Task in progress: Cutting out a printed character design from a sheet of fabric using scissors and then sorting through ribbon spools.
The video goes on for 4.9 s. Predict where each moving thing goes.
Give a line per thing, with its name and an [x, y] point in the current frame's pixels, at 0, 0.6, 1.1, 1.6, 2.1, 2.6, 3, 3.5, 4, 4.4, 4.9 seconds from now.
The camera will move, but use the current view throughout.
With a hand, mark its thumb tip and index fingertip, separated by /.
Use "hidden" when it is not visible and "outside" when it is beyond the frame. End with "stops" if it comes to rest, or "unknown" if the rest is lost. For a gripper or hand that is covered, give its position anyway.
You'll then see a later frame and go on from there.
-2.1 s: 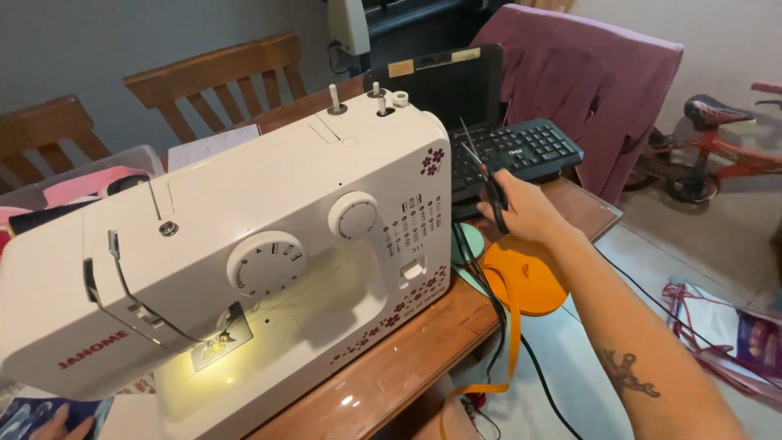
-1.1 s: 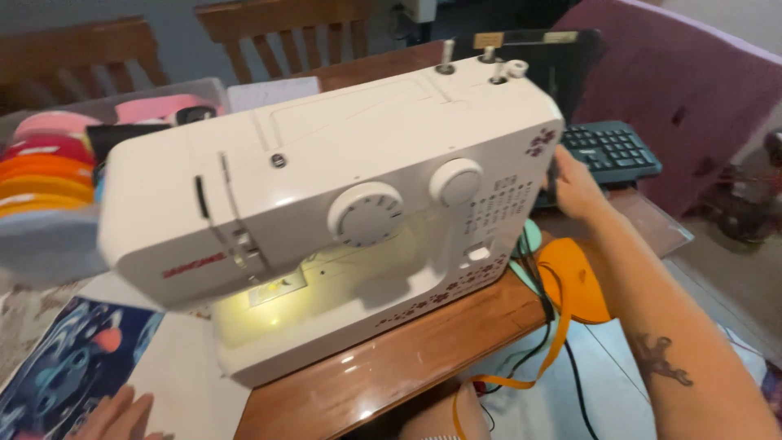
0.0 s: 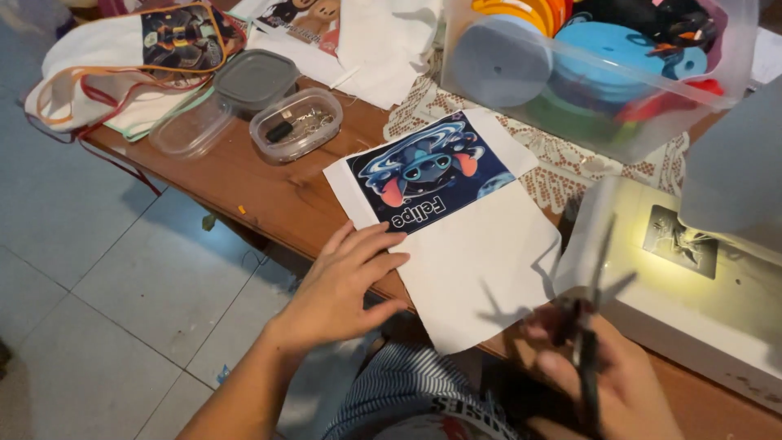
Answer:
black-handled scissors: [589, 328] [508, 274] [500, 275] [498, 274] [498, 278] [450, 217] [445, 224] [441, 225] [438, 225] stops
white fabric with blue Stitch print: [442, 220] [434, 229] [427, 236] [431, 238] [431, 243] [435, 227] [434, 218] stops
left hand: [400, 301]/[406, 257] [371, 298]/[385, 301] [358, 284]/[377, 271] [385, 269]/[382, 273] [313, 310]/[313, 314] [369, 235]/[375, 203] [360, 269]/[349, 258] [373, 293]/[359, 264] [364, 257]/[356, 247] [334, 265]/[325, 264] [272, 283]/[266, 267]
right hand: [540, 367]/[538, 324] [477, 302]/[486, 275] [473, 303]/[487, 271] [473, 304]/[489, 272] [477, 310]/[492, 275] [440, 252]/[466, 222] [438, 250]/[465, 218] [437, 255]/[464, 220] stops

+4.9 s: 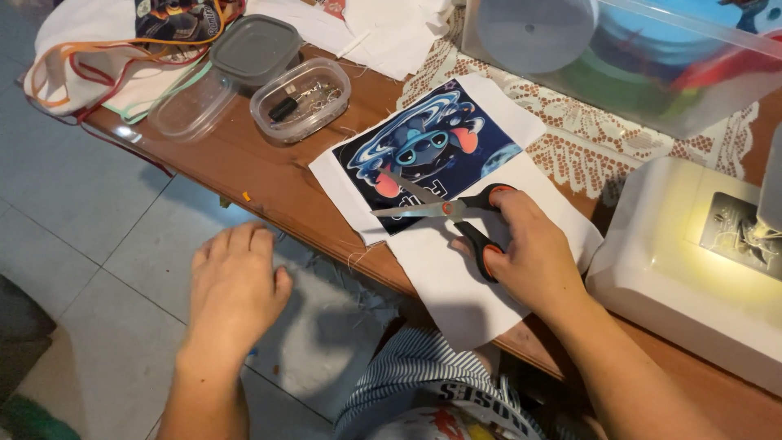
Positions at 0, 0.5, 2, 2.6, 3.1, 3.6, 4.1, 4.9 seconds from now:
black-handled scissors: [455, 213] [535, 240] [459, 387] [462, 385] [457, 379] [456, 384] [454, 378] [444, 369]
white fabric with blue Stitch print: [452, 203] [430, 203] [445, 199] [447, 198] [448, 207] [448, 213] [451, 218] [448, 233]
left hand: [282, 271]/[275, 254] [377, 261]/[369, 229] [431, 333]/[418, 351] [430, 339]/[417, 357] [436, 351]/[424, 367] [422, 338]/[420, 350] [428, 348]/[421, 359] [419, 340]/[417, 351]
right hand: [454, 244]/[483, 202] [489, 300]/[509, 255] [444, 426]/[449, 437] [449, 424]/outside [445, 418]/[473, 434] [445, 421]/[482, 439] [441, 416]/[474, 432] [433, 411]/[470, 421]

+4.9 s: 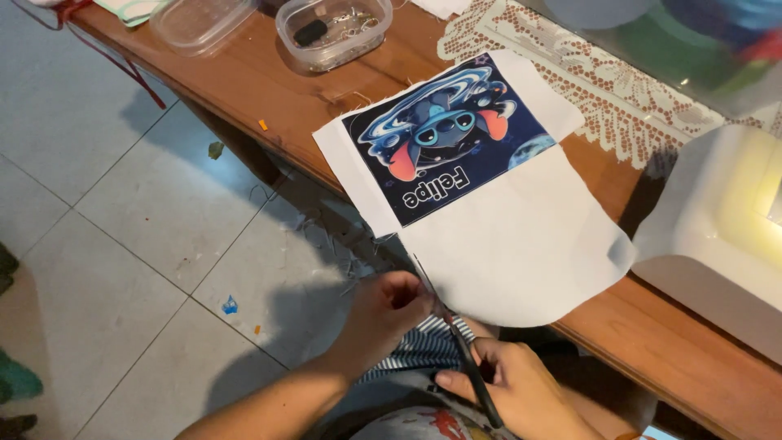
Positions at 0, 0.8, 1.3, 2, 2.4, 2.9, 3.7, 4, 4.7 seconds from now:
black-handled scissors: [455, 332] [456, 333] [453, 330] [447, 334] [442, 334] [438, 329] [437, 329] [430, 318] [430, 318]
white fabric with blue Stitch print: [477, 191] [482, 199] [485, 203] [485, 212] [488, 213] [486, 217] [488, 224] stops
left hand: [434, 300]/[432, 311] [423, 283]/[414, 299] [424, 289]/[416, 300] [354, 267]/[356, 251] [397, 265]/[404, 247] [400, 274]/[405, 264] [400, 286]/[406, 267] [400, 285]/[411, 273] [385, 267]/[391, 255]
right hand: [440, 373]/[477, 387] [443, 371]/[486, 393] [436, 364]/[478, 387] [429, 365]/[470, 380] [427, 369]/[471, 385] [419, 369]/[466, 377] [419, 364]/[466, 377] [406, 361]/[459, 364] [409, 359]/[466, 368]

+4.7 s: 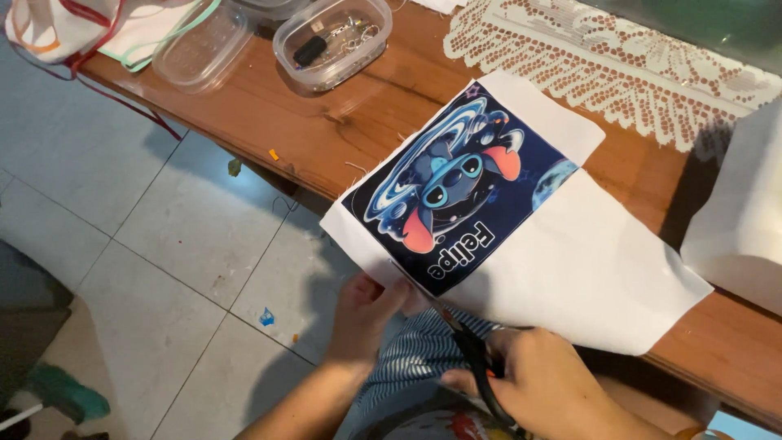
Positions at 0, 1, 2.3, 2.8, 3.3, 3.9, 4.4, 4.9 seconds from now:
black-handled scissors: [459, 332] [446, 320] [439, 313] [441, 315] [444, 317] [447, 320] stops
white fabric with blue Stitch print: [513, 230] [517, 234] [524, 238] [529, 238] [532, 241] [537, 244] [543, 247] [547, 249]
left hand: [407, 285]/[412, 270] [411, 293]/[421, 283] [400, 288]/[406, 271] [382, 272]/[393, 281] [386, 278]/[397, 273] [376, 276]/[380, 271] [384, 280]/[389, 282] [393, 285]/[401, 285]
right hand: [442, 378]/[504, 382] [433, 360]/[477, 363] [430, 357]/[463, 343] [430, 366]/[479, 353] [436, 363]/[485, 357] [432, 364]/[494, 361] stops

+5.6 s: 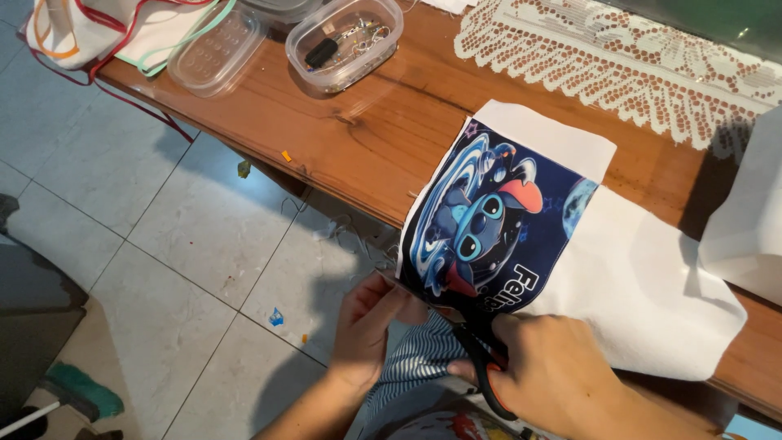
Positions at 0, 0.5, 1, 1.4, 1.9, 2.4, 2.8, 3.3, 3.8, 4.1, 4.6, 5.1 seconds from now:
black-handled scissors: [462, 328] [459, 328] [460, 329] [455, 331] [453, 323] [513, 228] [484, 132] [504, 138] [501, 140] [499, 140] stops
white fabric with blue Stitch print: [562, 251] [562, 252] [562, 254] [563, 255] [561, 250] [549, 231] [517, 163] [527, 156] [530, 164] [534, 151] [534, 165] [534, 163]
left hand: [405, 284]/[415, 286] [410, 290]/[414, 290] [417, 294]/[421, 294] [422, 299]/[425, 301] [422, 316]/[425, 315] [390, 249]/[397, 250] [414, 259]/[427, 260] [452, 250]/[455, 240] [461, 256]/[473, 247] [383, 122]/[392, 125] [413, 100]/[418, 92] [430, 143]/[425, 128]
right hand: [450, 367]/[512, 360] [444, 370]/[506, 361] [446, 370]/[503, 358] [439, 370]/[493, 357] [444, 368]/[499, 367] [546, 288]/[578, 233] [503, 177]/[522, 116] [517, 178]/[539, 118] [517, 180]/[535, 118] [513, 181]/[536, 118] [521, 180]/[535, 117] [532, 182]/[534, 118]

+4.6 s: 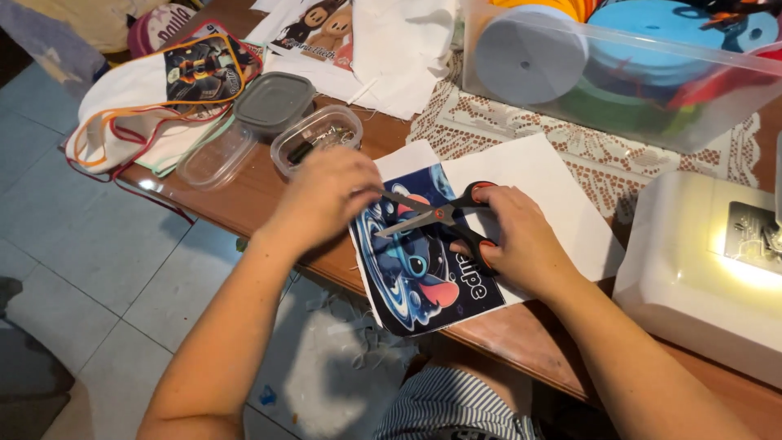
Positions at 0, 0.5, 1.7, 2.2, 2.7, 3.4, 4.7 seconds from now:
black-handled scissors: [445, 216] [443, 216] [452, 211] [495, 197] [474, 281] [449, 385] [449, 392]
left hand: [371, 188]/[374, 182] [387, 221]/[383, 209] [339, 169]/[349, 157] [365, 291]/[371, 306] [405, 332]/[410, 345] [405, 340]/[403, 350] [424, 368]/[418, 376]
right hand: [467, 248]/[472, 197] [477, 249]/[472, 197] [483, 241]/[484, 191] [471, 236]/[501, 199] unknown

